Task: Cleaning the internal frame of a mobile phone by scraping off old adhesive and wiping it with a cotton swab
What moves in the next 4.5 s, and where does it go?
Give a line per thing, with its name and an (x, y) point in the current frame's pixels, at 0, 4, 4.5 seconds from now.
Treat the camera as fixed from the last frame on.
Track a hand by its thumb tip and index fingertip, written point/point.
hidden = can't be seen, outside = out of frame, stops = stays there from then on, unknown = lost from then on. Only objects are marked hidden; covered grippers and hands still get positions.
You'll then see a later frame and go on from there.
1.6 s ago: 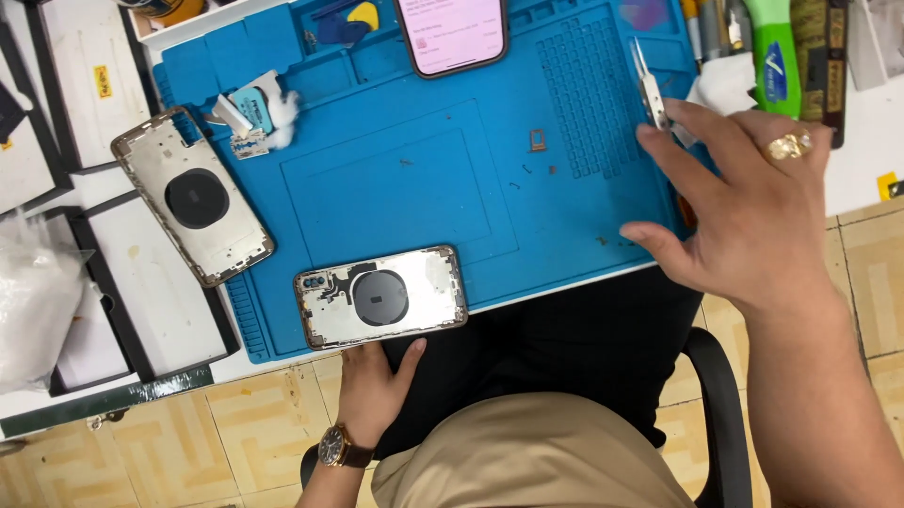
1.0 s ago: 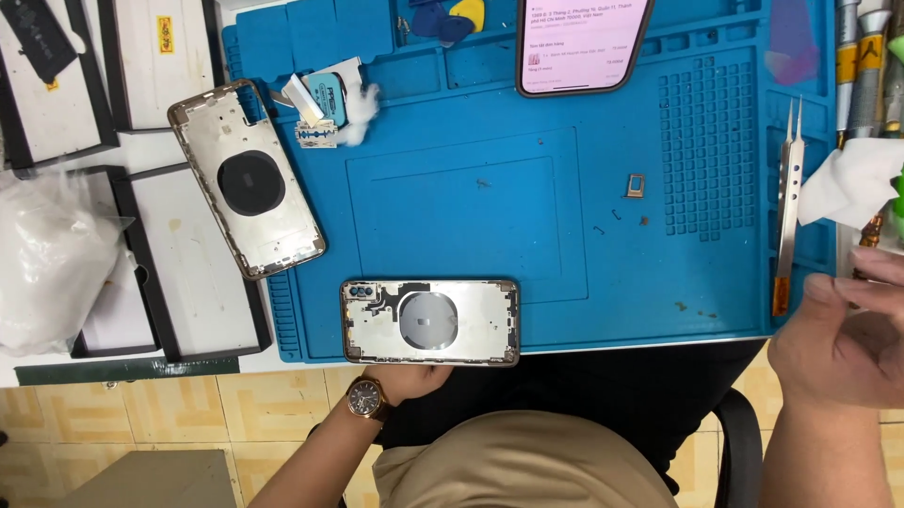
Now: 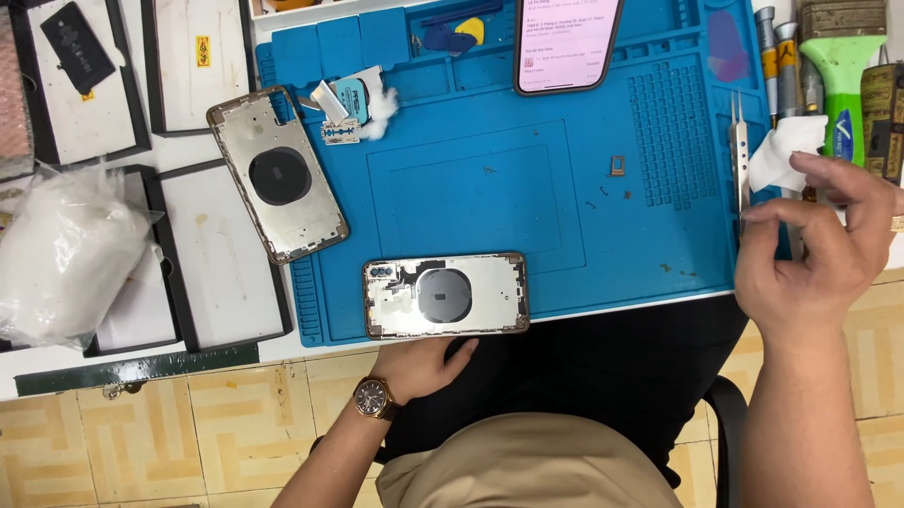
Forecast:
rose-gold iPhone back housing: (445, 295) (445, 282) (463, 284)
small white cleaning wipe: (784, 151) (558, 288) (494, 274)
left hand: (471, 346)/(471, 316) (409, 358)/(390, 282) (418, 341)/(401, 287)
right hand: (768, 197)/(758, 211) (517, 303)/(515, 302) (484, 260)/(485, 257)

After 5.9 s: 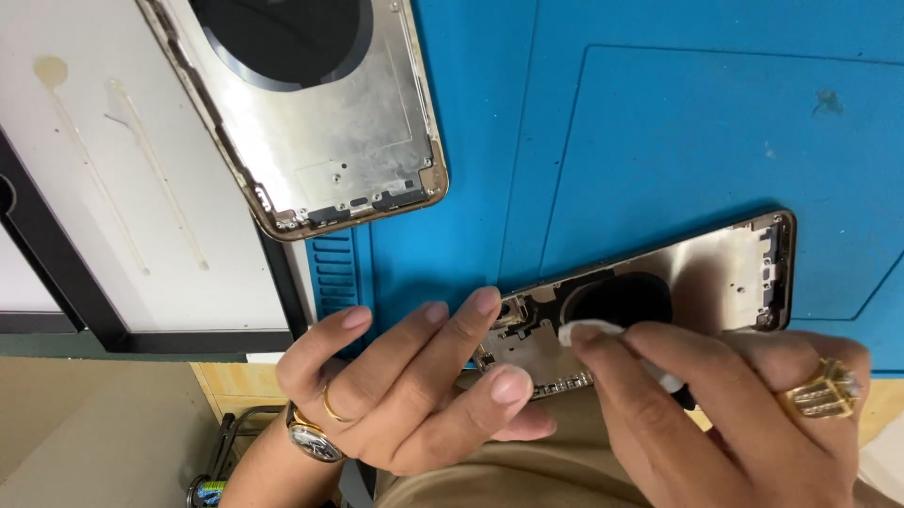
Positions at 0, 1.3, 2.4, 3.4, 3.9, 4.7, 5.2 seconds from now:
rose-gold iPhone back housing: (629, 301) (648, 291) (649, 315) (646, 313) (653, 300) (649, 318) (652, 324)
small white cleaning wipe: (586, 333) (632, 302) (728, 272) (776, 261) outside (768, 253) (778, 268)
left hand: (548, 436)/(508, 362) (571, 434)/(531, 374) (570, 436)/(521, 367) (569, 432)/(532, 358) (574, 422)/(533, 333) (581, 438)/(526, 330) (590, 437)/(534, 332)
right hand: (593, 336)/(582, 336) (582, 443)/(626, 319) (738, 265)/(746, 278) (777, 264)/(797, 277) (675, 347)/(700, 321) (770, 235)/(791, 268) (769, 274)/(791, 273)

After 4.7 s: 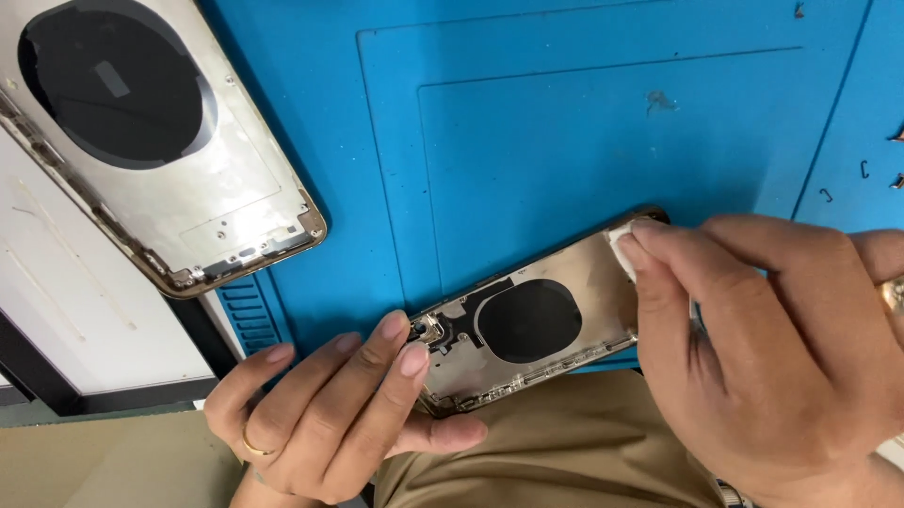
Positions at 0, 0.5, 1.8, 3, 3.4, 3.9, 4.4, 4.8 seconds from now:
rose-gold iPhone back housing: (534, 316) (542, 321) (511, 337) (506, 332) (497, 351) (494, 362) (497, 384) (493, 364)
small white cleaning wipe: (624, 243) (645, 254) (608, 229) (620, 219) (590, 234) (514, 278) (470, 298) (588, 265)
left hand: (487, 438)/(413, 343) (497, 436)/(430, 343) (470, 459)/(403, 378) (461, 453)/(393, 381) (465, 459)/(389, 402) (461, 461)/(386, 402) (464, 467)/(391, 389) (437, 473)/(387, 404)
right hand: (622, 225)/(646, 253) (638, 261)/(656, 257) (608, 229)/(622, 222) (625, 232)/(620, 217) (581, 234)/(582, 243) (544, 280)/(513, 282) (489, 294)/(493, 289) (606, 269)/(580, 239)

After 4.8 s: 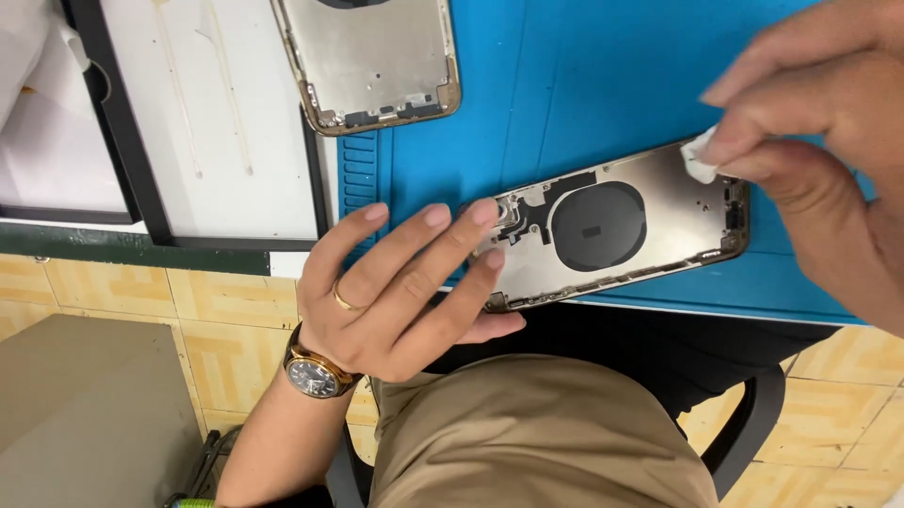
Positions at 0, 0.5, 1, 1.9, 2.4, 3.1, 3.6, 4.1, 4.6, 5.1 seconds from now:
rose-gold iPhone back housing: (605, 226) (549, 258) (582, 215) (616, 202) (615, 201) (565, 208) (539, 214) (534, 191) stops
small white cleaning wipe: (701, 155) (456, 211) (651, 167) (764, 214) (755, 248) (695, 271) hidden hidden hidden hidden
left hand: (526, 330)/(495, 256) (513, 306)/(497, 270) (506, 301)/(497, 271) (588, 283)/(580, 189) (592, 283)/(583, 193) (501, 255)/(472, 215) (480, 223)/(451, 204) (500, 292)/(450, 201) (513, 229)/(448, 197) (534, 263)/(463, 213)
right hand: (721, 153)/(695, 135) (536, 192)/(513, 150) (697, 196)/(646, 131) (790, 216)/(779, 226) (779, 249)/(767, 262) (691, 282)/(705, 275) (462, 284)/(477, 288) (509, 237)/(491, 261) (451, 225)/(434, 241) (426, 149)/(419, 172)

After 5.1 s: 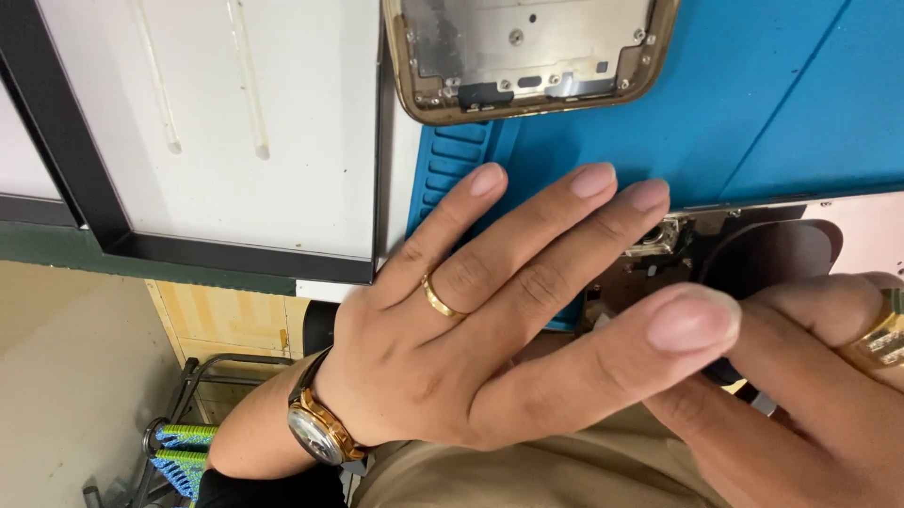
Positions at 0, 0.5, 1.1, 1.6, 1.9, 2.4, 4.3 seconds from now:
rose-gold iPhone back housing: (770, 257) (816, 273) (866, 290) (863, 258) (859, 243) (717, 296) outside
small white cleaning wipe: hidden (833, 269) (834, 240) (724, 291) (753, 273) (722, 245) hidden
left hand: (707, 330)/(686, 299) (677, 342)/(685, 297) (686, 385)/(676, 297) (685, 385)/(687, 299) (681, 382)/(688, 299) (680, 381)/(687, 305) outside
right hand: (628, 177)/(585, 200) (862, 260)/(842, 267) (790, 292)/(788, 300) (772, 280)/(761, 288) (781, 262)/(784, 276) (780, 219)/(724, 236) unknown

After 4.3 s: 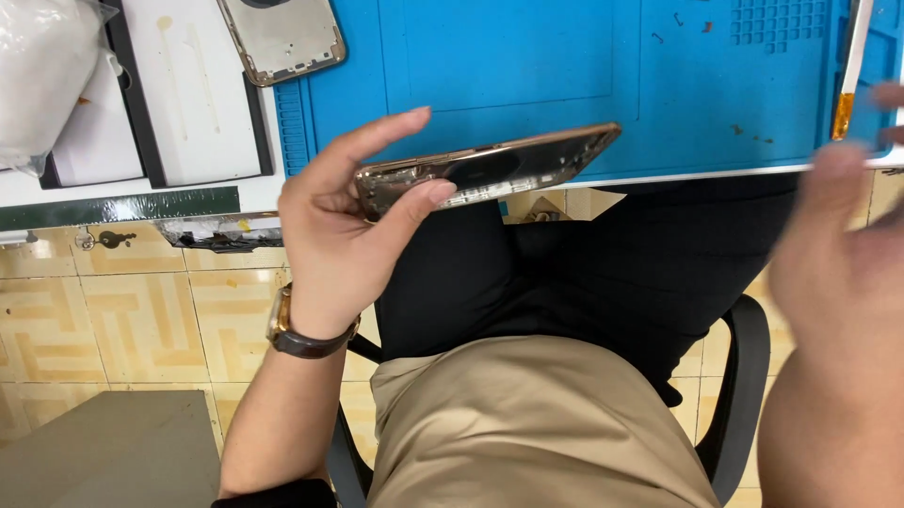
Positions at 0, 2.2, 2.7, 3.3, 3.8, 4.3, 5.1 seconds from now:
rose-gold iPhone back housing: (492, 167) (381, 20) (318, 72) (438, 166) (541, 211) (576, 189) (528, 263)
small white cleaning wipe: hidden hidden hidden outside (478, 301) (501, 215) (518, 206)
left hand: (449, 186)/(421, 122) (444, 79)/outside (224, 87)/outside (345, 135)/(522, 120) (474, 169)/(585, 174) (514, 185)/(568, 224) (474, 211)/(573, 236)

